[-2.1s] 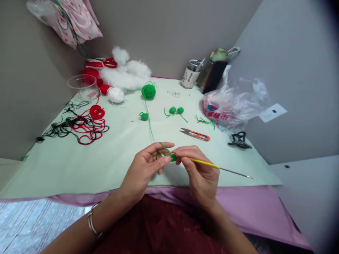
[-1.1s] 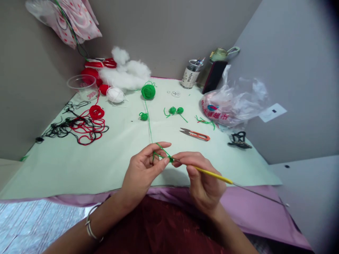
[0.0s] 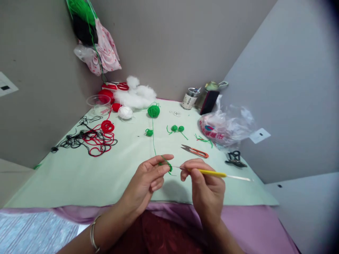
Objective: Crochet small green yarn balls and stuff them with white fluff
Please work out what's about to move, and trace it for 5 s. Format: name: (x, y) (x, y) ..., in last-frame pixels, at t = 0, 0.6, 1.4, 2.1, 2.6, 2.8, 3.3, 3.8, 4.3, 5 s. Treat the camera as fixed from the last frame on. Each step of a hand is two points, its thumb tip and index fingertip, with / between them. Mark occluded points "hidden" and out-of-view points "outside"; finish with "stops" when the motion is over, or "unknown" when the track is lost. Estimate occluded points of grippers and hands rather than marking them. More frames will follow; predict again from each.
yellow-handled crochet hook: (211, 173) (204, 163) (196, 183) (194, 177) (189, 179) (187, 175) (189, 173) (186, 175) (189, 168) (199, 161)
small green crochet piece: (168, 167) (168, 165) (166, 172) (172, 176) (167, 176) (168, 175) (168, 170) (165, 164) (167, 166) (166, 170)
left hand: (174, 166)/(174, 158) (172, 165)/(175, 156) (174, 175)/(171, 165) (168, 171)/(170, 163) (167, 170)/(167, 162) (164, 171)/(162, 165) (161, 164)/(160, 157) (165, 163)/(161, 149) (167, 164)/(163, 150) (166, 166)/(164, 153)
right hand: (189, 167)/(182, 167) (192, 160)/(183, 161) (173, 177)/(169, 174) (172, 175)/(173, 172) (166, 176)/(169, 174) (168, 175)/(172, 173) (169, 169)/(172, 168) (167, 165)/(166, 163) (171, 165)/(168, 163) (185, 161)/(178, 165)

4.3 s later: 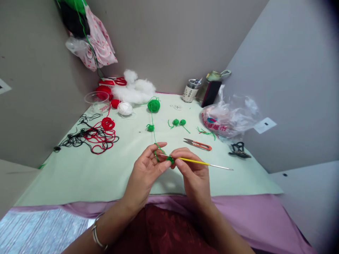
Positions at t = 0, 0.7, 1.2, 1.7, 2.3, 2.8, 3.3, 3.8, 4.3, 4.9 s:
yellow-handled crochet hook: (194, 162) (204, 154) (202, 189) (201, 164) (199, 166) (205, 157) (205, 191) (209, 178) (188, 194) (204, 162)
left hand: (171, 158)/(166, 144) (170, 161)/(168, 147) (172, 165)/(166, 149) (173, 163)/(172, 150) (173, 161)/(171, 151) (174, 164)/(173, 152) (173, 165)/(169, 152) (172, 164)/(173, 152) (174, 161)/(175, 152) (174, 164)/(172, 151)
right hand: (175, 159)/(172, 157) (190, 155)/(182, 159) (177, 173)/(167, 168) (183, 160)/(176, 162) (181, 160)/(176, 161) (191, 158)/(184, 161) (182, 176)/(173, 174) (185, 169)/(176, 166) (175, 170)/(167, 166) (187, 160)/(180, 160)

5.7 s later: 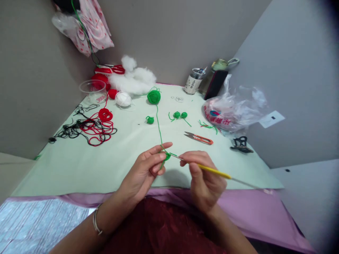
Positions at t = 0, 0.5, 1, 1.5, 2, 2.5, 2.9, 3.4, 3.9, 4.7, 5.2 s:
yellow-handled crochet hook: (214, 171) (197, 184) (207, 157) (216, 165) (220, 172) (202, 191) (210, 164) (213, 163) (209, 153) (211, 178) (192, 186)
small green crochet piece: (167, 156) (169, 164) (172, 160) (171, 161) (173, 161) (172, 159) (173, 161) (169, 157) (173, 161) (170, 157) (170, 156)
right hand: (187, 162)/(178, 159) (177, 164)/(170, 159) (188, 154)/(181, 155) (193, 162)/(184, 161) (195, 166)/(185, 165) (177, 169)/(169, 164) (189, 158)/(180, 159) (187, 158)/(181, 157) (195, 153)/(186, 155) (185, 165)/(177, 160) (177, 166)/(170, 159)

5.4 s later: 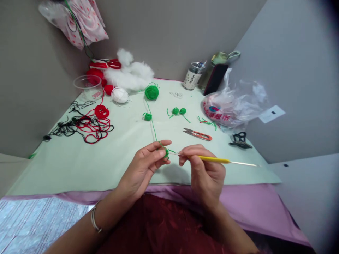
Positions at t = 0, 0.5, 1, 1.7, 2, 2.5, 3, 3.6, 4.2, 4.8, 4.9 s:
yellow-handled crochet hook: (213, 159) (211, 152) (212, 177) (192, 185) (212, 159) (210, 151) (214, 179) (210, 178) (213, 162) (208, 161) (203, 159)
small green crochet piece: (166, 152) (171, 158) (171, 157) (171, 155) (168, 155) (173, 159) (171, 157) (171, 158) (168, 156) (169, 158) (170, 159)
left hand: (170, 151)/(171, 143) (172, 155)/(172, 145) (174, 156)/(172, 145) (176, 155)/(174, 141) (171, 153)/(173, 144) (174, 156)/(174, 147) (172, 157)/(173, 147) (174, 158)/(172, 146) (170, 154)/(170, 141) (169, 158)/(171, 144) (173, 158)/(173, 144)
right hand: (189, 154)/(181, 154) (195, 152)/(184, 154) (182, 166)/(172, 162) (175, 163)/(168, 156) (190, 155)/(181, 155) (194, 152)/(185, 153) (185, 168)/(176, 164) (183, 165)/(174, 161) (191, 156)/(183, 156) (187, 157)/(178, 159) (185, 154)/(177, 155)

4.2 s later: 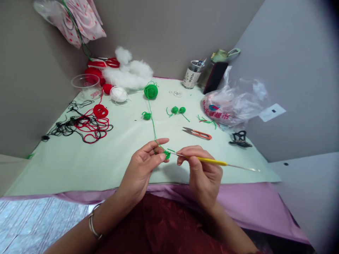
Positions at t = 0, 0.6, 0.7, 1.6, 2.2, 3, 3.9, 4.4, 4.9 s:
yellow-handled crochet hook: (212, 161) (207, 160) (202, 157) (202, 157) (212, 161) (205, 157) (205, 160) (190, 174) (191, 180)
left hand: (169, 153)/(169, 140) (168, 157)/(170, 143) (172, 157)/(172, 143) (173, 154)/(170, 138) (172, 156)/(170, 145) (176, 158)/(175, 145) (174, 156)/(172, 142) (172, 150)/(167, 134) (173, 151)/(171, 138)
right hand: (190, 155)/(182, 155) (185, 156)/(177, 158) (184, 153)/(175, 154) (182, 153)/(175, 153) (188, 157)/(179, 157) (186, 153)/(178, 154) (181, 157)/(172, 153) (174, 157)/(167, 152) (177, 158)/(169, 154)

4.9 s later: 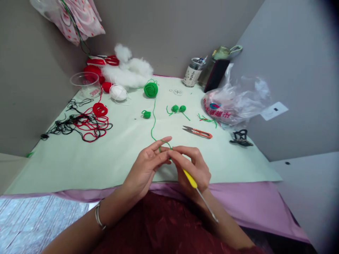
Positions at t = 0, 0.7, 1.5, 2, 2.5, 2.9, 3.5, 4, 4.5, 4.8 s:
yellow-handled crochet hook: (191, 179) (208, 166) (207, 154) (209, 159) (209, 156) (208, 153) (205, 152) (187, 185) (211, 166) (204, 155)
left hand: (173, 150)/(171, 137) (173, 151)/(170, 135) (169, 154)/(174, 140) (176, 155)/(174, 142) (174, 154)/(174, 143) (171, 154)/(174, 141) (176, 157)/(174, 145) (175, 155)/(170, 136) (172, 151)/(174, 141) (176, 154)/(175, 141)
right hand: (177, 157)/(169, 153) (184, 156)/(177, 153) (192, 152)/(185, 152) (187, 153)/(182, 152) (191, 152)/(185, 151) (193, 148)/(187, 149) (189, 150)/(182, 150) (175, 162)/(167, 156) (185, 154)/(179, 150) (184, 151)/(177, 151)

